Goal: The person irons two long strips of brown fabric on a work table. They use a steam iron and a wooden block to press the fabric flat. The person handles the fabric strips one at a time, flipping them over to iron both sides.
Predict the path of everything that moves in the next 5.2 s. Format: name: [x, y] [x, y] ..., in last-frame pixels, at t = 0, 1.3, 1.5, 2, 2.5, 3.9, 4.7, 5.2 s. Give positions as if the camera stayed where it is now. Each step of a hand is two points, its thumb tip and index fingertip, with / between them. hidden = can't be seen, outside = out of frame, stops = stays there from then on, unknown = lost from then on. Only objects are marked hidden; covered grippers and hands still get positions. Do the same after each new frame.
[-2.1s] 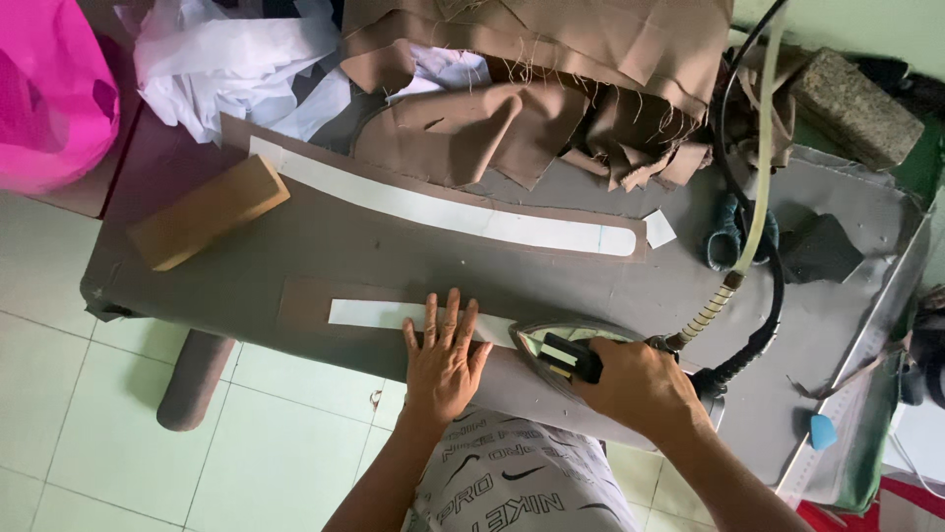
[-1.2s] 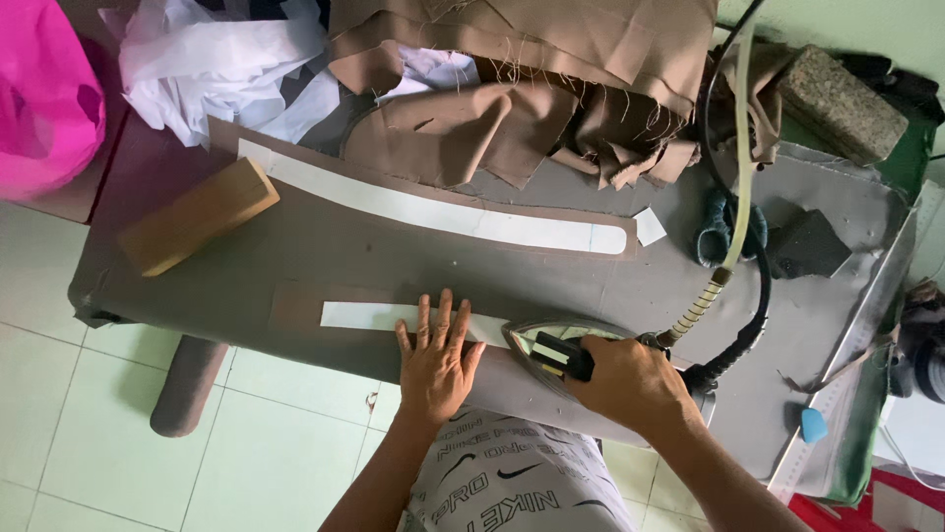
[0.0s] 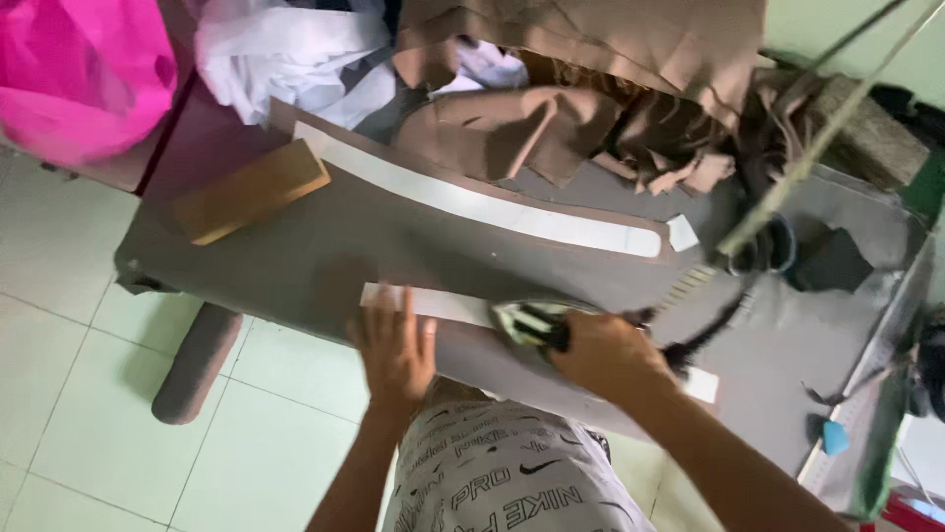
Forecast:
steam iron: [588, 340] [497, 316] [499, 312] [503, 308] [523, 309] [515, 316] stops
left hand: [435, 324]/[410, 288] [406, 326]/[376, 273] [407, 323]/[378, 272] [423, 321]/[392, 280] [436, 332]/[403, 293] [417, 355]/[401, 291] stops
right hand: [550, 349]/[572, 339] [465, 328]/[484, 318] [464, 331]/[483, 318] [449, 324]/[471, 303] [455, 324]/[488, 307] [472, 326]/[487, 310] stops

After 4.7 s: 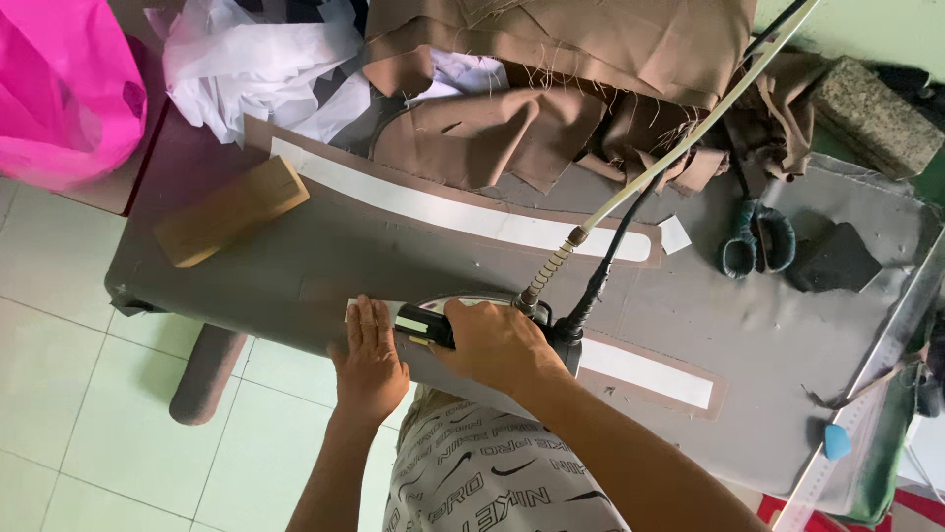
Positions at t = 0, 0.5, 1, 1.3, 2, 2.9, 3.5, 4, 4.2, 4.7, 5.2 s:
right hand: [439, 350]/[456, 324] [435, 353]/[456, 328] [434, 352]/[457, 330] [436, 350]/[454, 329] [434, 351]/[453, 325] [436, 350]/[455, 324] [435, 349]/[453, 322] [438, 349]/[452, 325] [437, 348]/[452, 324] [437, 349]/[455, 329] [455, 347]/[475, 335]

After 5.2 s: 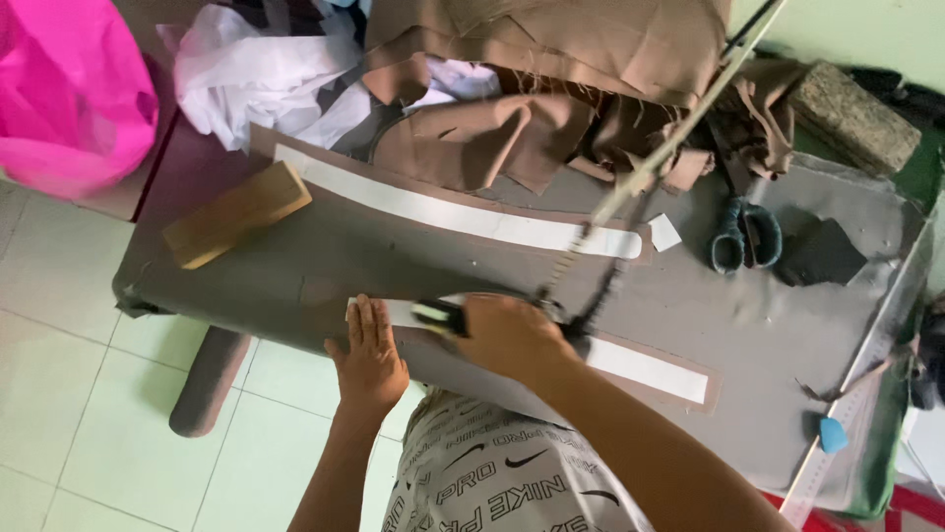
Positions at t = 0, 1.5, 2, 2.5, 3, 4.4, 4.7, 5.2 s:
steam iron: [498, 328] [575, 345] [596, 347] [641, 380] [499, 364] [613, 382] [630, 371] [630, 369]
wooden block: [238, 214] [379, 299] [416, 309] [445, 324] [342, 301] [427, 318] [460, 318] [459, 316]
left hand: [397, 363]/[379, 301] [401, 342]/[416, 285] [435, 350]/[445, 291] [463, 359]/[472, 302] [368, 338]/[363, 278] [446, 355]/[451, 296] [473, 356]/[482, 299] [474, 356]/[481, 298]
right hand: [452, 336]/[472, 326] [533, 362]/[551, 344] [550, 360]/[575, 350] [603, 402]/[621, 383] [460, 379]/[473, 367] [561, 397]/[580, 386] [593, 375]/[604, 368] [593, 381]/[608, 369]

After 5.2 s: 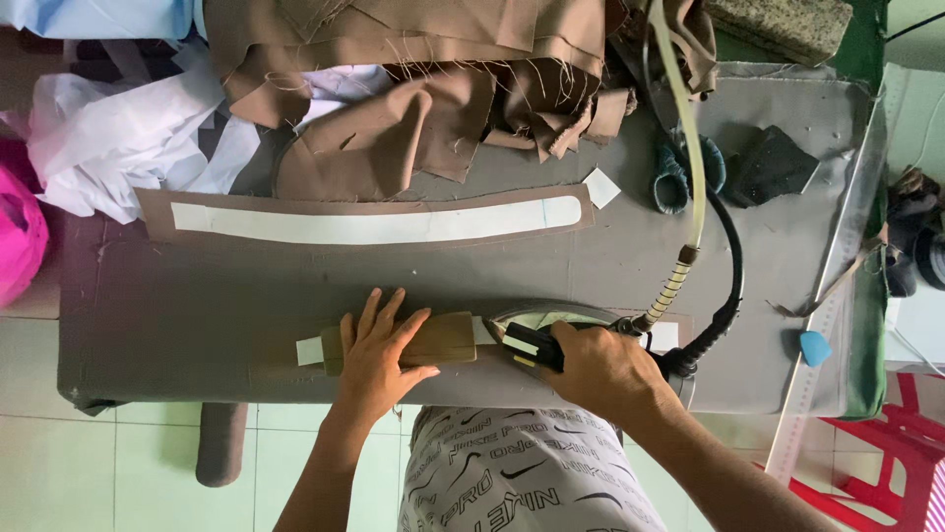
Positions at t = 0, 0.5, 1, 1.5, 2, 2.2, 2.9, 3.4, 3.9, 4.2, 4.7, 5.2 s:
steam iron: [586, 350] [588, 350] [588, 350] [640, 356] [661, 352] [667, 350] [532, 333] [530, 325] [535, 326] [619, 370] [642, 380] [638, 380]
wooden block: [399, 343] [399, 342] [407, 346] [441, 334] [502, 332] [454, 337] [367, 345] [364, 343] [368, 344] [421, 343] [459, 335] [459, 337]
left hand: [435, 369]/[427, 311] [435, 369]/[426, 311] [443, 373]/[437, 313] [475, 365]/[471, 304] [528, 364]/[533, 304] [482, 368]/[483, 308] [401, 374]/[391, 313] [400, 374]/[389, 314] [405, 372]/[394, 313] [457, 369]/[450, 308] [492, 367]/[491, 307] [492, 367]/[491, 308]
right hand: [551, 373]/[566, 355] [547, 370]/[561, 349] [545, 370]/[560, 349] [606, 364]/[625, 347] [638, 361]/[655, 345] [647, 354]/[666, 340] [485, 352]/[505, 333] [479, 342]/[504, 324] [489, 337]/[502, 324] [586, 403]/[599, 375] [620, 403]/[630, 396] [619, 404]/[630, 399]

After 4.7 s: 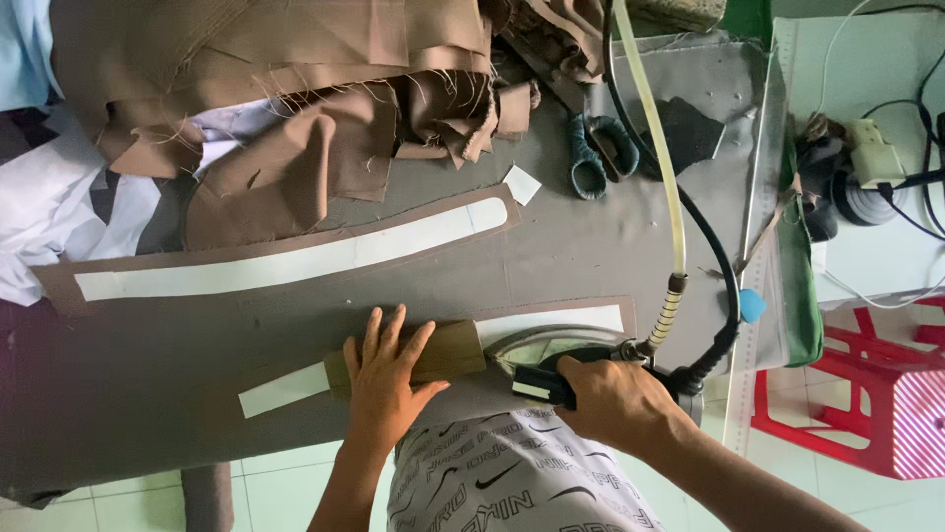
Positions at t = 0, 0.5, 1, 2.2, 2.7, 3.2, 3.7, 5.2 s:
steam iron: [588, 372] [585, 372] [585, 373] [583, 373] [641, 346] [644, 335] [642, 331] [368, 392]
wooden block: [405, 359] [405, 361] [405, 359] [402, 357] [465, 341] [474, 338] [475, 339] [221, 415]
left hand: [445, 383]/[432, 325] [445, 384]/[431, 326] [445, 383]/[430, 325] [440, 382]/[427, 322] [497, 368]/[492, 307] [508, 365]/[503, 304] [510, 364]/[503, 307] [277, 403]/[212, 370]
right hand: [569, 399]/[578, 391] [569, 400]/[580, 393] [562, 402]/[577, 387] [562, 397]/[569, 387] [610, 349]/[631, 339] [623, 339]/[640, 333] [621, 339]/[640, 335] [336, 419]/[344, 398]

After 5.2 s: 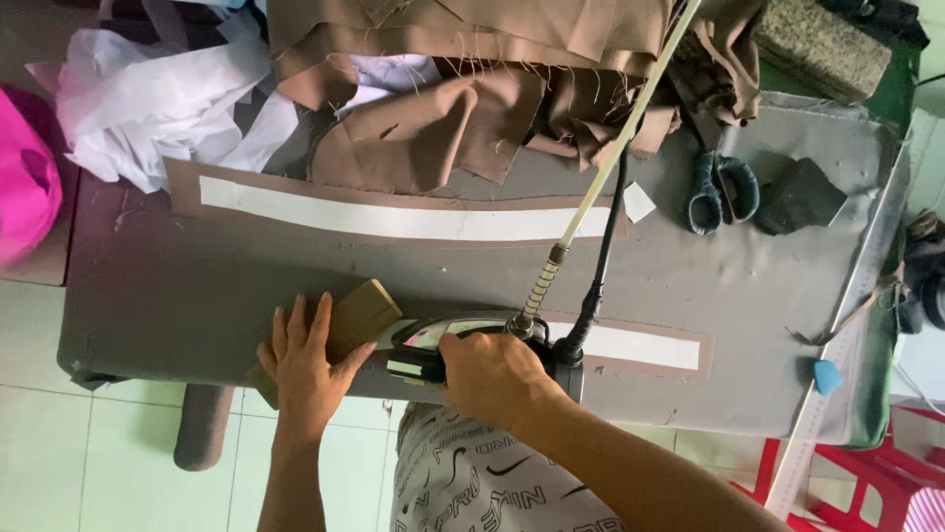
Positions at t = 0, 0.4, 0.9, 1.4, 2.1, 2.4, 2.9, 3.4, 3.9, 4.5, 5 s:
steam iron: [480, 358] [482, 357] [483, 359] [483, 358] [495, 356] [618, 380] [619, 382] [635, 390] [712, 375] [836, 304] [849, 262]
wooden block: [325, 343] [333, 336] [339, 331] [339, 332] [347, 324] [357, 331] [437, 335] [442, 336] [544, 337] [615, 348] [681, 356]
left hand: [375, 346]/[326, 298] [381, 341]/[336, 291] [387, 336]/[344, 287] [388, 337]/[344, 286] [389, 338]/[345, 286] [404, 357]/[373, 293] [465, 371]/[471, 310] [471, 368]/[477, 308] [571, 372]/[580, 309] [640, 384]/[654, 322] [705, 389]/[717, 327]
right hand: [449, 375]/[452, 357] [446, 376]/[453, 357] [442, 383]/[455, 361] [440, 386]/[455, 361] [474, 377]/[483, 376] [576, 403]/[590, 390] [585, 401]/[601, 394] [599, 403]/[614, 393] [688, 371]/[704, 365] [833, 266]/[848, 286] [883, 208]/[888, 233]

